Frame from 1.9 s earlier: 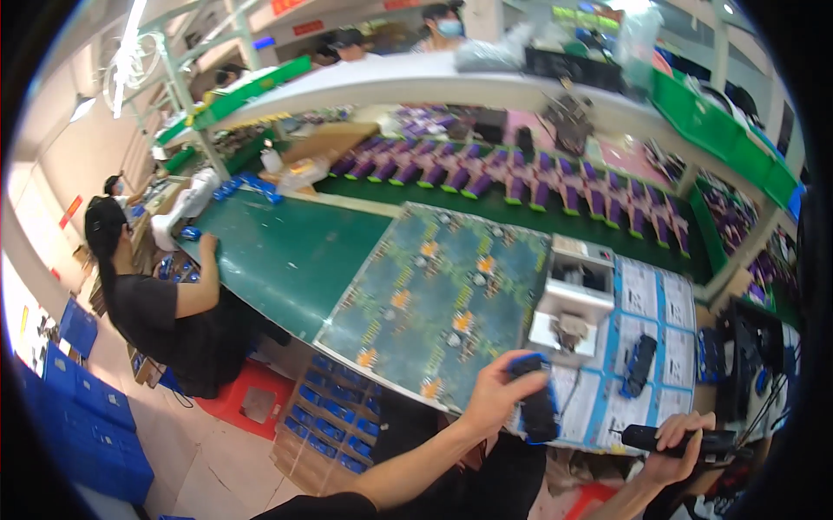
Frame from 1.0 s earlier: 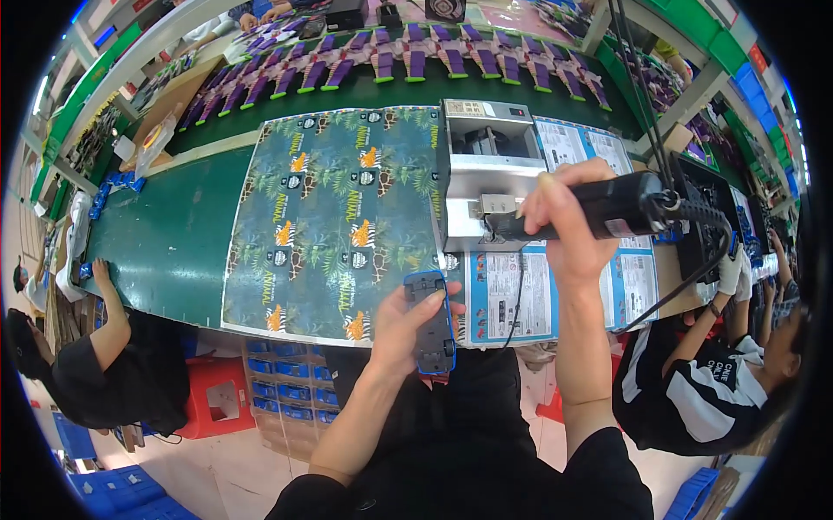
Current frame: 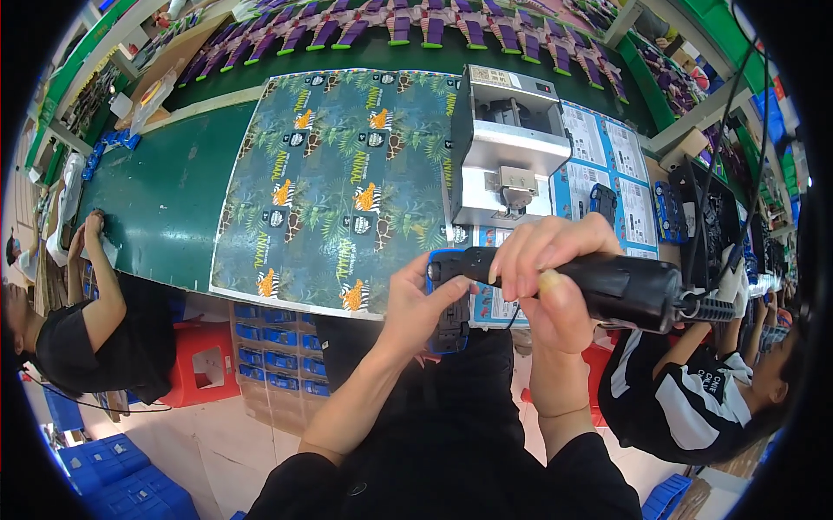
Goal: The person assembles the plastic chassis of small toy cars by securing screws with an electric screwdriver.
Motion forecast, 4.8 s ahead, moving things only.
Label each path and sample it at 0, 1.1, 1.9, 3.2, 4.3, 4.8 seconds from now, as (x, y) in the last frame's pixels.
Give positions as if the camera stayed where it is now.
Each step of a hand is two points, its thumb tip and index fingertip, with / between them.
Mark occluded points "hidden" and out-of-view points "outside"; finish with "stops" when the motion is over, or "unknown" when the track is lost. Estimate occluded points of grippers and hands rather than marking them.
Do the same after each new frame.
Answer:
black electric screwdriver: (579, 282) (636, 206) (582, 300) (639, 318) (642, 310) (656, 322)
blue toy car with black chassis: (448, 302) (410, 265) (423, 260) (419, 243) (109, 164) (109, 164)
blue toy car with black chassis: (601, 208) (601, 208) (601, 208) (601, 208) (601, 208) (596, 240)
left hand: (466, 279)/(466, 265) (434, 266)/(412, 220) (441, 260)/(412, 211) (370, 197)/(434, 206) (583, 241)/(596, 212) (606, 225)/(593, 192)
right hand: (529, 286)/(554, 261) (619, 169)/(619, 175) (586, 302)/(568, 276) (662, 333)/(652, 300) (633, 298)/(635, 291) (667, 302)/(665, 298)

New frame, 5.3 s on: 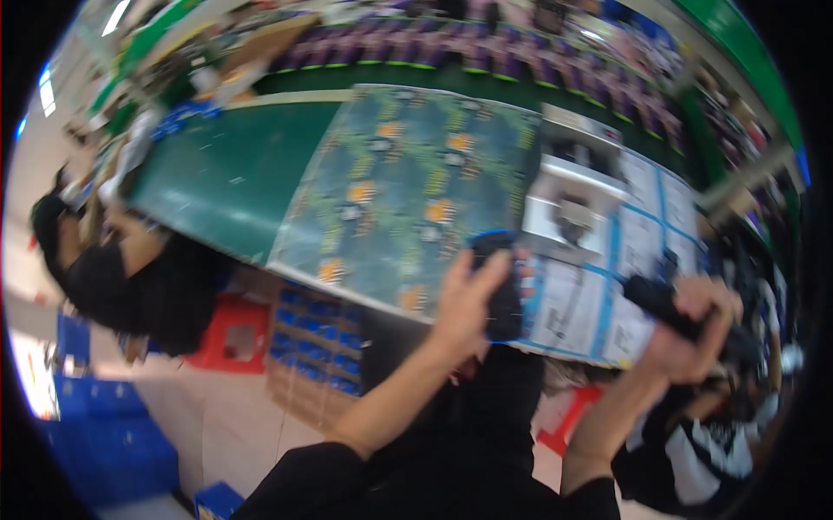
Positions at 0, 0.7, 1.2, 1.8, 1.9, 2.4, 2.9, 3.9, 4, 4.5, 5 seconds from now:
black electric screwdriver: (679, 316) (656, 207) (626, 299) (615, 316) (617, 320) (683, 255) (661, 283) (593, 332) (589, 330) (614, 373) (652, 354)
blue toy car with black chassis: (498, 286) (512, 302) (512, 304) (513, 305) (515, 306) (503, 279) (504, 278) (492, 270) (487, 269) (511, 267) (233, 126)
left hand: (507, 261)/(513, 250) (529, 287)/(529, 272) (536, 297)/(538, 285) (535, 301)/(536, 282) (536, 301)/(537, 283) (511, 288)/(496, 234) (517, 287)/(499, 232) (519, 288)/(513, 249) (516, 287)/(511, 250) (465, 229)/(482, 231) (337, 211)/(346, 152)
right hand: (721, 321)/(712, 305) (618, 179)/(639, 185) (634, 304)/(642, 280) (610, 315)/(616, 302) (609, 322)/(616, 308) (675, 215)/(679, 219) (655, 259)/(654, 265) (560, 362)/(583, 332) (559, 362)/(581, 328) (551, 398)/(578, 366) (614, 353)/(625, 347)

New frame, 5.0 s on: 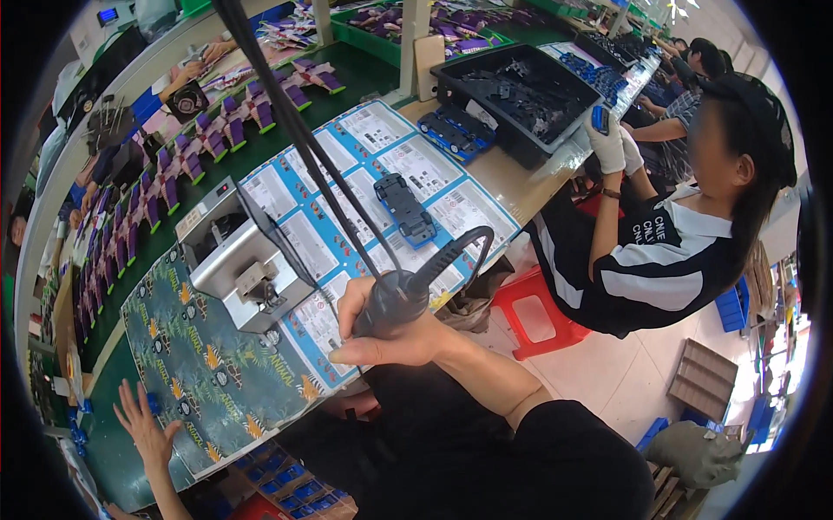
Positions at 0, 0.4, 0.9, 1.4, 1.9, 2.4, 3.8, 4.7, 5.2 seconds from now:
black electric screwdriver: (388, 309) (461, 309) (499, 298) (307, 268) (226, 269) (291, 365) (285, 382) (275, 397) (230, 274)
blue toy car with black chassis: (405, 209) (405, 209) (403, 230) (302, 392) (306, 394) (309, 391) (294, 399) (284, 405) (226, 404)
left hand: (181, 419)/(144, 383) (368, 258)/(337, 230) (417, 220)/(382, 206) (281, 361)/(291, 353) (302, 360)/(302, 351) (317, 357)/(314, 350) (314, 357)/(312, 349) (316, 353)/(311, 346) (262, 373)/(252, 348)
right hand: (341, 358)/(351, 340) (424, 349)/(430, 321) (474, 329)/(475, 298) (281, 252)/(287, 234) (191, 289)/(209, 275) (299, 357)/(289, 337) (284, 397)/(286, 357) (271, 428)/(279, 386) (199, 280)/(213, 270)

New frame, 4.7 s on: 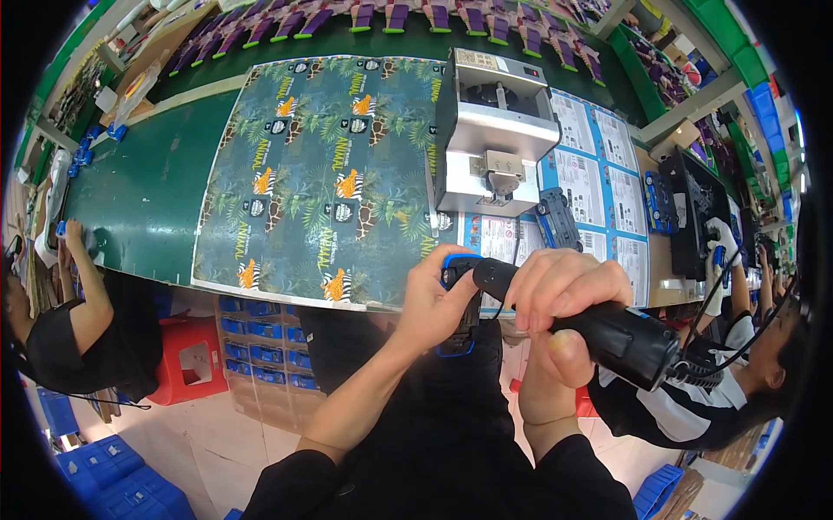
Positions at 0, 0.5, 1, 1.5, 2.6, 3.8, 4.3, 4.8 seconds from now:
black electric screwdriver: (583, 318) (609, 174) (583, 288) (545, 295) (591, 338) (648, 297) (645, 288) (643, 267)
blue toy car with black chassis: (459, 305) (417, 263) (387, 256) (381, 257) (392, 246) (103, 188) stops
blue toy car with black chassis: (557, 221) (557, 221) (557, 221) (557, 221) (557, 221) (582, 243) (583, 271) (489, 296)
left hand: (482, 271)/(475, 260) (411, 246)/(409, 212) (422, 247)/(402, 195) (425, 248)/(408, 197) (411, 200)/(422, 188) (555, 247)/(521, 218) (545, 262)/(534, 229) (464, 259)/(468, 247)
right hand: (547, 347)/(575, 307) (565, 138)/(580, 146) (638, 294)/(598, 265) (519, 316)/(518, 277) (591, 388)/(595, 336) (633, 279)/(640, 281) (632, 269)/(638, 271) (636, 282)/(667, 273)

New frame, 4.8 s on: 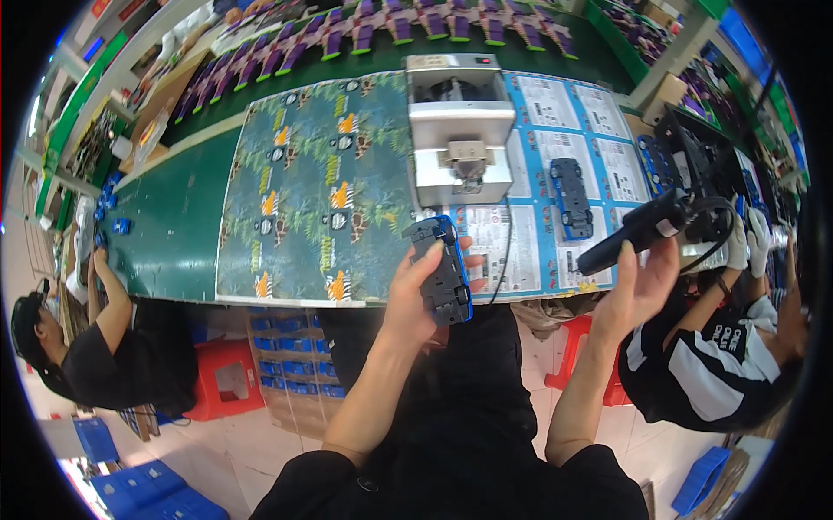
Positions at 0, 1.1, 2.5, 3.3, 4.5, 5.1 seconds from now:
black electric screwdriver: (635, 231) (622, 204) (622, 204) (622, 204) (519, 117) (583, 199)
blue toy car with black chassis: (441, 270) (441, 294) (421, 273) (417, 256) (422, 255) (426, 261)
left hand: (444, 249)/(451, 238) (464, 292)/(467, 270) (424, 262)/(430, 251) (423, 245)/(423, 232) (451, 251)/(447, 231) (442, 250)/(435, 230)
right hand: (628, 248)/(663, 233) (465, 259)/(474, 256) (434, 320)/(446, 288) (588, 282)/(617, 259) (460, 91)/(478, 83) (602, 171)/(560, 160)

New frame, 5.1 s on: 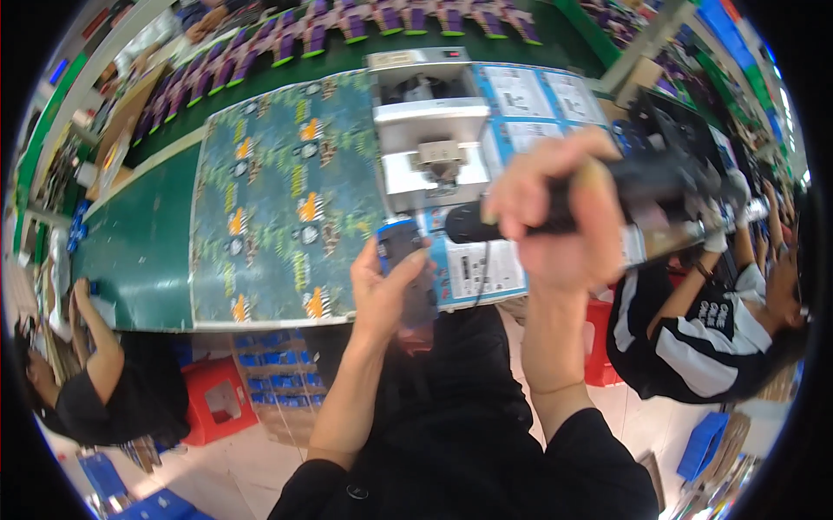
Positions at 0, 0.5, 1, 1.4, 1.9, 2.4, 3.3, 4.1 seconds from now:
black electric screwdriver: (573, 204) (529, 247) (517, 243) (508, 256) (536, 229) (494, 114) (470, 105) (509, 259)
blue toy car with black chassis: (407, 277) (415, 276) (415, 275) (418, 280) (398, 267) (380, 252) (386, 255) (388, 253)
left hand: (422, 256)/(413, 235) (429, 253)/(422, 237) (430, 257)/(426, 241) (432, 263)/(429, 241) (403, 245)/(397, 229) (392, 253)/(365, 207) (401, 254)/(376, 211) (403, 253)/(379, 210)
right hand: (595, 178)/(548, 165) (548, 268)/(528, 212) (539, 275)/(517, 210) (470, 302)/(487, 238) (582, 248)/(553, 205) (428, 98)/(451, 108) (401, 98)/(430, 111) (517, 264)/(486, 240)

